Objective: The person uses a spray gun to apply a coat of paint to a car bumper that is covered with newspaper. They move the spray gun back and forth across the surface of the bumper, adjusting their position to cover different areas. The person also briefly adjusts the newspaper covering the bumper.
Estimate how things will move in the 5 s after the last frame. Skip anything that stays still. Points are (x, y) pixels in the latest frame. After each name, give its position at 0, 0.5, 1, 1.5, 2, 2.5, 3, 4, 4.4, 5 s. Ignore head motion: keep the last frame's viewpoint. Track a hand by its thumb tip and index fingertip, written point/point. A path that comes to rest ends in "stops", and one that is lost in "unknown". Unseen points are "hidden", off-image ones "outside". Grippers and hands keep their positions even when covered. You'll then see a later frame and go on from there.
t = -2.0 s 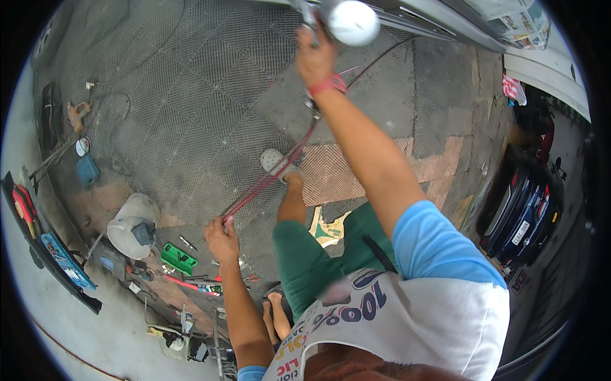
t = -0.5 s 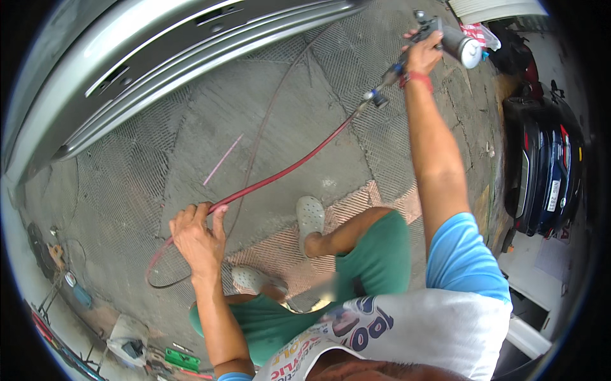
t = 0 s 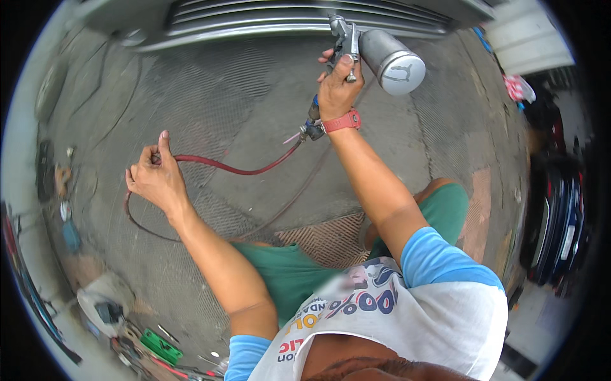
metal paint spray gun with cup: (363, 50) (121, 69) (292, 28) (469, 55) (496, 61) (443, 50) (205, 51) (445, 47) (482, 58) (436, 70)
red air hose: (218, 165) (151, 222) (228, 180) (351, 142) (388, 124) (309, 146) (178, 208) (349, 144) (410, 133) (345, 141)
left hand: (168, 135)/(161, 154) (118, 241)/(123, 252) (213, 162)/(188, 161) (335, 133)/(318, 117) (358, 130)/(345, 118) (259, 133)/(246, 133) (123, 229)/(118, 225) (322, 131)/(308, 125) (387, 129)/(376, 123) (316, 142)/(303, 140)
right hand: (348, 54)/(333, 49) (108, 72)/(115, 53) (270, 45)/(275, 27) (463, 55)/(447, 57) (495, 56)/(481, 56) (440, 49)/(423, 52) (186, 40)/(189, 29) (440, 50)/(425, 58) (478, 56)/(465, 61) (432, 67)/(418, 68)

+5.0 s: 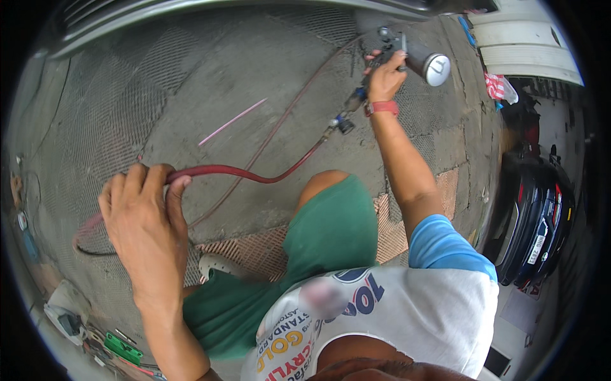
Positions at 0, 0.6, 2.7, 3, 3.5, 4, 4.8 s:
metal paint spray gun with cup: (407, 54) (84, 94) hidden hidden hidden hidden hidden
red air hose: (229, 170) (79, 269) hidden hidden hidden hidden hidden
left hand: (180, 179)/(163, 177) (70, 289)/(67, 288) unknown
right hand: (402, 50)/(382, 50) (69, 87)/(76, 70) unknown

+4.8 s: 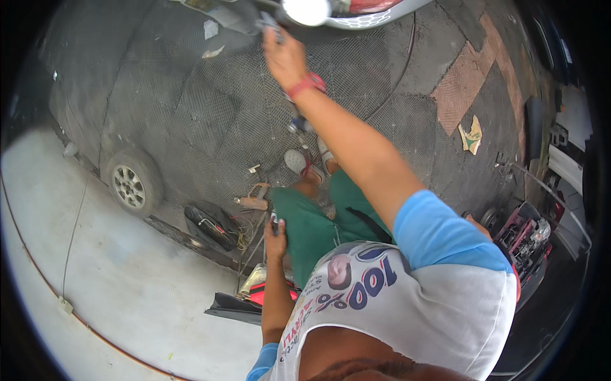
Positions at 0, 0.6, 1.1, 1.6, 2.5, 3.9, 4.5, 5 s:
metal paint spray gun with cup: (284, 17) (320, 55) (273, 48) (293, 71) (328, 83) (253, 56) (258, 61) (263, 66)
red air hose: (307, 170) (342, 107) (296, 124) (296, 132) (276, 139) (274, 141) (282, 123) (277, 137)
left hand: (282, 222)/(272, 218) (220, 196)/(200, 170) (203, 186)/(194, 162) (202, 189)/(196, 167) unknown
right hand: (266, 31)/(271, 26) (296, 56)/(304, 52) (251, 53)/(262, 44) (275, 69)/(289, 62) (327, 71)/(329, 70) (245, 61)/(250, 60) (340, 71)/(339, 69) (254, 63)/(258, 61)

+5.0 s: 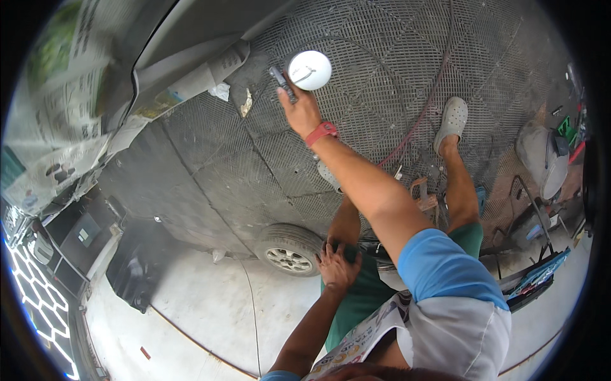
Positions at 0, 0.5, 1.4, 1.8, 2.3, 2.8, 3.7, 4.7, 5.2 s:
metal paint spray gun with cup: (294, 76) (303, 182) hidden hidden hidden hidden hidden hidden hidden
red air hose: (401, 145) (402, 238) (529, 26) hidden hidden hidden hidden hidden hidden
left hand: (358, 254)/(340, 240) (337, 242)/(306, 233) (505, 55)/(482, 48) unknown
right hand: (279, 86)/(284, 76) (267, 224)/(271, 166) unknown

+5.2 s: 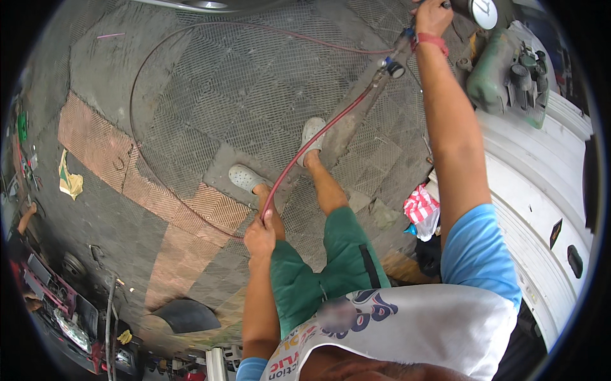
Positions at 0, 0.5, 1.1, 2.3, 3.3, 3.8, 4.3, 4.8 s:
metal paint spray gun with cup: (458, 6) (261, 42) (420, 7) (357, 21) (341, 23) (266, 45) (358, 21) (289, 38)
red air hose: (291, 164) (263, 197) (288, 161) (285, 175) (280, 170) (278, 169) (269, 145) (286, 189)
left hand: (270, 212)/(262, 218) (245, 244)/(239, 253) (277, 213)/(266, 221) (272, 234)/(267, 236) (272, 226)/(267, 220) (267, 221)/(261, 211) (265, 203)/(258, 191) (249, 209)/(246, 201)
right hand: outside (240, 61)/(247, 34) outside (337, 19)/(329, 23) (325, 21)/(316, 24) (250, 52)/(251, 43) (353, 16)/(338, 15) (283, 44)/(275, 50)

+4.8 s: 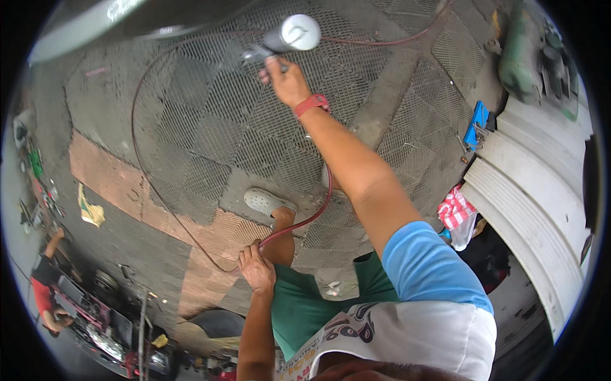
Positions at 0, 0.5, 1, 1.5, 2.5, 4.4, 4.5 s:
metal paint spray gun with cup: (277, 46) outside outside outside (556, 146) hidden hidden
red air hose: (301, 224) (352, 198) (389, 224) (386, 238) (538, 96) hidden hidden
left hand: (260, 250)/(257, 241) (310, 258)/(304, 249) (355, 282)/(349, 276) (351, 298)/(347, 288) (518, 171)/(508, 121) unknown
right hand: (269, 57)/(263, 64) outside outside outside unknown

